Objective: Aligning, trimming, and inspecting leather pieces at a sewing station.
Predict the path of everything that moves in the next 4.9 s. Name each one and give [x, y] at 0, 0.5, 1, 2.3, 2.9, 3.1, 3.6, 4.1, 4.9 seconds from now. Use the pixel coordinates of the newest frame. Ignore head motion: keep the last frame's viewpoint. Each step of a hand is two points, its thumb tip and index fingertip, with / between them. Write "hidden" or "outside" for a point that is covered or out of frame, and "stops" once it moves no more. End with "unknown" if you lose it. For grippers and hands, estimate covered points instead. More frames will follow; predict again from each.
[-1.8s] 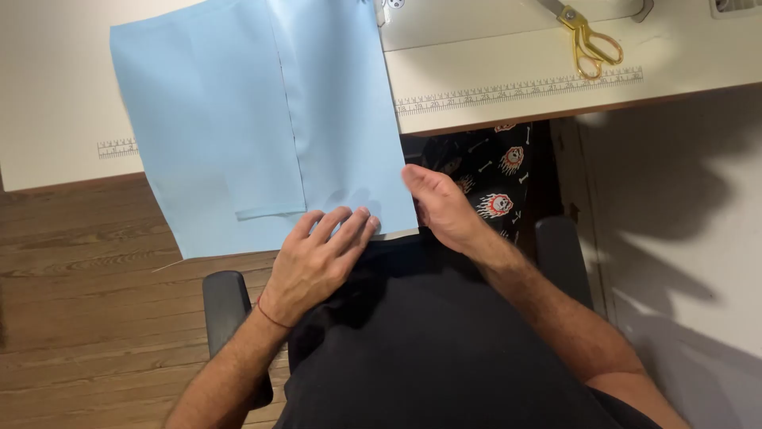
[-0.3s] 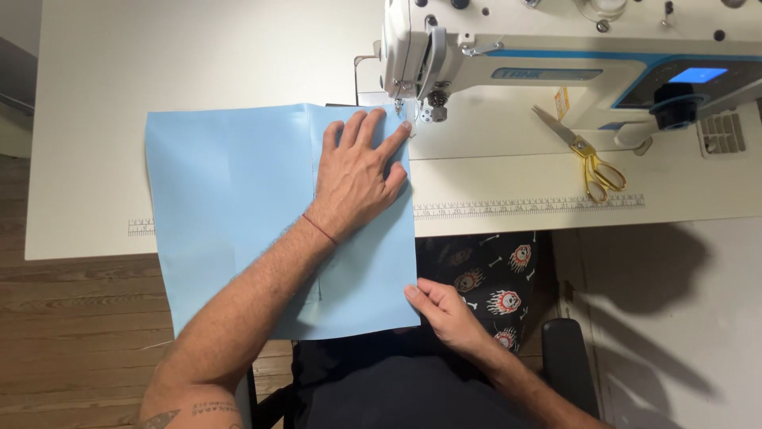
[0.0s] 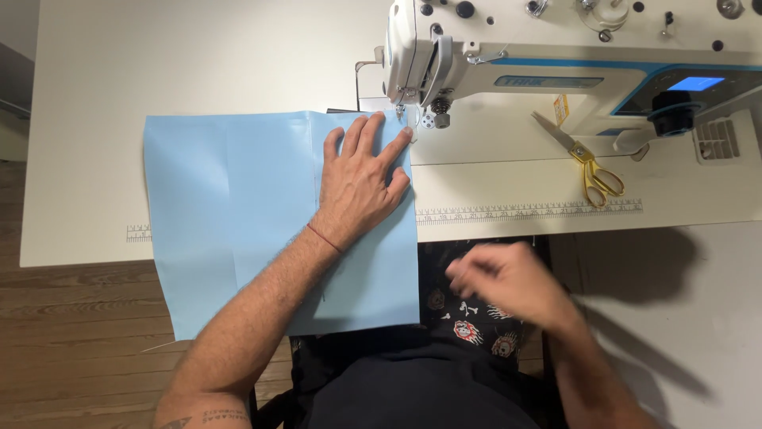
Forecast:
left hand: [398, 169]/[409, 133] [397, 172]/[408, 135] [398, 177]/[391, 135] [399, 174]/[393, 136] [398, 172]/[392, 134] [398, 174]/[393, 135] [400, 175]/[388, 130] [403, 171]/[390, 124] [404, 167]/[393, 116]
right hand: [456, 269]/[452, 280] [480, 230]/[476, 233] [476, 226]/[481, 221] [585, 170]/[619, 146] [586, 165]/[589, 155] [582, 164]/[591, 154] [441, 242]/[450, 240] [405, 272]/[408, 277] [405, 291]/[399, 302]

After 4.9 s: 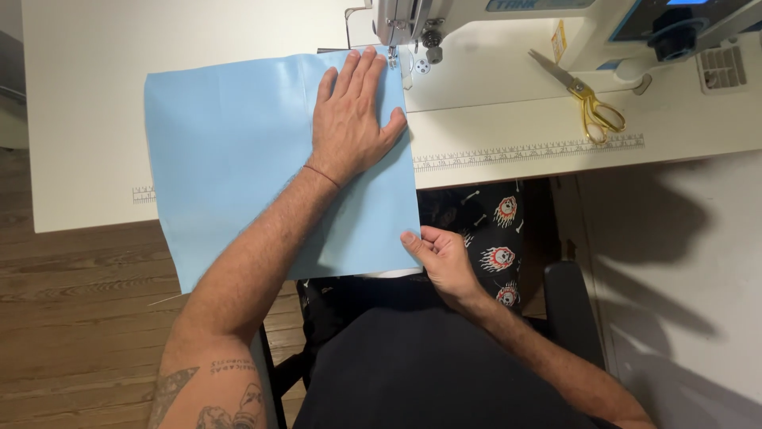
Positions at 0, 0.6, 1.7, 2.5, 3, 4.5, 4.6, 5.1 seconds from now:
light blue leather panel with pocket: [282, 169] [279, 163] [279, 149] [278, 133] [276, 125] [274, 98] stops
left hand: [396, 111]/[382, 58] [394, 106]/[378, 53] [399, 85]/[376, 33] [397, 70]/[373, 13] [393, 88]/[362, 18] [390, 163]/[394, 125] [391, 161]/[395, 123] [409, 183]/[397, 123]
right hand: [404, 236]/[400, 248] [403, 230]/[428, 253] [404, 211]/[405, 231] [405, 195]/[409, 219] [402, 193]/[390, 209] [407, 185]/[393, 203] [408, 191]/[408, 209] [406, 206]/[418, 178]

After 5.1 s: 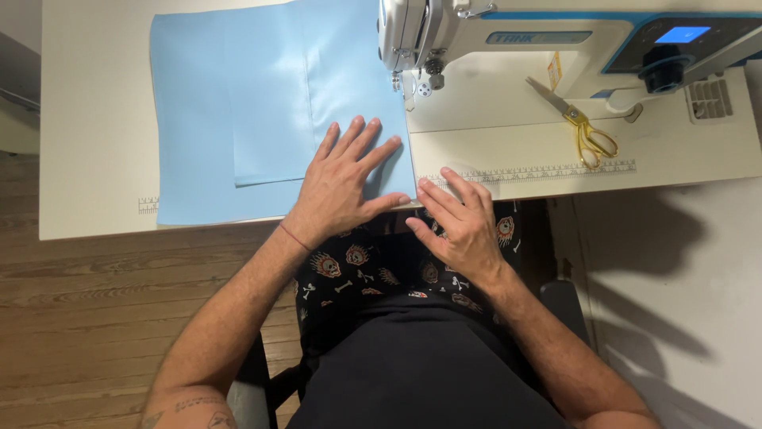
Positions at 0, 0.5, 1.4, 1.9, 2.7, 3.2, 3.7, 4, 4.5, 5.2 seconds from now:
left hand: [409, 199]/[399, 141] [413, 197]/[409, 181] [414, 188]/[411, 185] [416, 186]/[411, 186] [418, 210]/[413, 187] [412, 176]/[418, 165] [417, 159]/[421, 120] [416, 164]/[419, 120] [417, 167]/[421, 120] [415, 163]/[406, 109]
right hand: [405, 222]/[417, 195] [411, 218]/[409, 191] [400, 235]/[408, 195] [403, 245]/[408, 206] [413, 218]/[415, 188] [415, 214]/[414, 189] [416, 217]/[411, 189] stops

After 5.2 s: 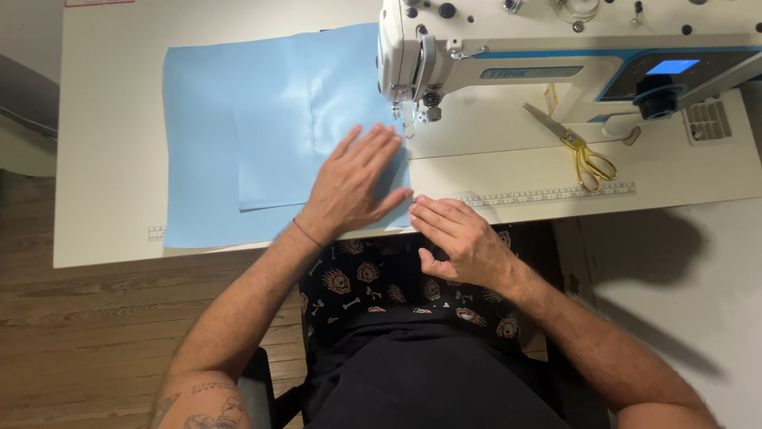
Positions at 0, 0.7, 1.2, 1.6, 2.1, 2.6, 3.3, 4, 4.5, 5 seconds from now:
light blue leather panel with pocket: [283, 136] [283, 139] [282, 135] [280, 133] [279, 131] [280, 122] [278, 110] [278, 106] [278, 105] [280, 112]
left hand: [412, 191]/[403, 139] [372, 226]/[377, 194] [369, 223]/[377, 193] [366, 222]/[375, 192] [364, 221]/[375, 190] [366, 211]/[375, 181] [365, 197]/[374, 168] [376, 202]/[392, 170] [380, 196]/[370, 161] [373, 199]/[366, 157]
right hand: [415, 249]/[408, 220] [415, 249]/[407, 220] [412, 249]/[404, 219] [413, 247]/[404, 218] [417, 245]/[403, 214] [420, 237]/[406, 205] [416, 228]/[407, 190] [402, 231]/[399, 188] [399, 234]/[400, 187] [407, 236]/[403, 189]

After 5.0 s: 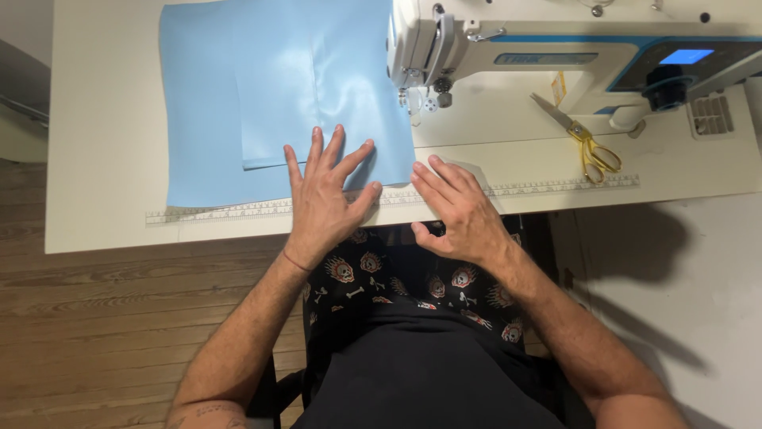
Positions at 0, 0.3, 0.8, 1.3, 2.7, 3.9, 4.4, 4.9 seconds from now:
light blue leather panel with pocket: [287, 95] [284, 94] [285, 94] [284, 84] [276, 49] [273, 28] stops
left hand: [380, 188]/[373, 145] [374, 187]/[367, 156] [376, 185]/[366, 155] [374, 182]/[365, 149] [369, 142]/[359, 110] [369, 121]/[390, 118] [365, 122]/[388, 118] [372, 120]/[390, 117]
right hand: [413, 225]/[410, 178] [431, 206]/[426, 163] [424, 210]/[410, 179] [419, 215]/[409, 173] [410, 185]/[406, 134] [408, 171]/[406, 127] [417, 155]/[414, 117] [417, 155]/[403, 115]

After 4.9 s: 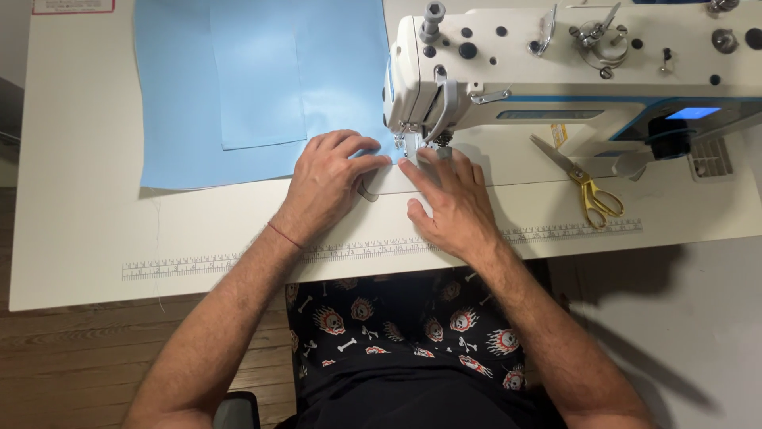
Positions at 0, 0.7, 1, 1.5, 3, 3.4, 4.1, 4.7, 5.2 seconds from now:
light blue leather panel with pocket: [264, 79] [264, 75] [263, 73] [262, 74] [247, 81] [220, 104] [175, 198] [191, 220] [193, 209]
gold-handled scissors: [581, 178] [581, 178] [581, 178] [581, 178] [581, 178] [575, 183] [556, 204] [413, 244] [360, 189]
left hand: [369, 167]/[387, 163] [368, 159]/[382, 158] [367, 155]/[385, 154] [371, 145]/[382, 142] [362, 158]/[376, 137] [357, 175]/[360, 138] [359, 192]/[323, 149] [297, 139]/[314, 104] [306, 120]/[301, 114]
right hand: [415, 202]/[401, 163] [415, 198]/[401, 158] [416, 195]/[403, 156] [565, 206]/[605, 172] [596, 236]/[611, 221] [592, 226]/[602, 212] [570, 249]/[584, 240] [435, 254]/[421, 313] [367, 180]/[355, 240]

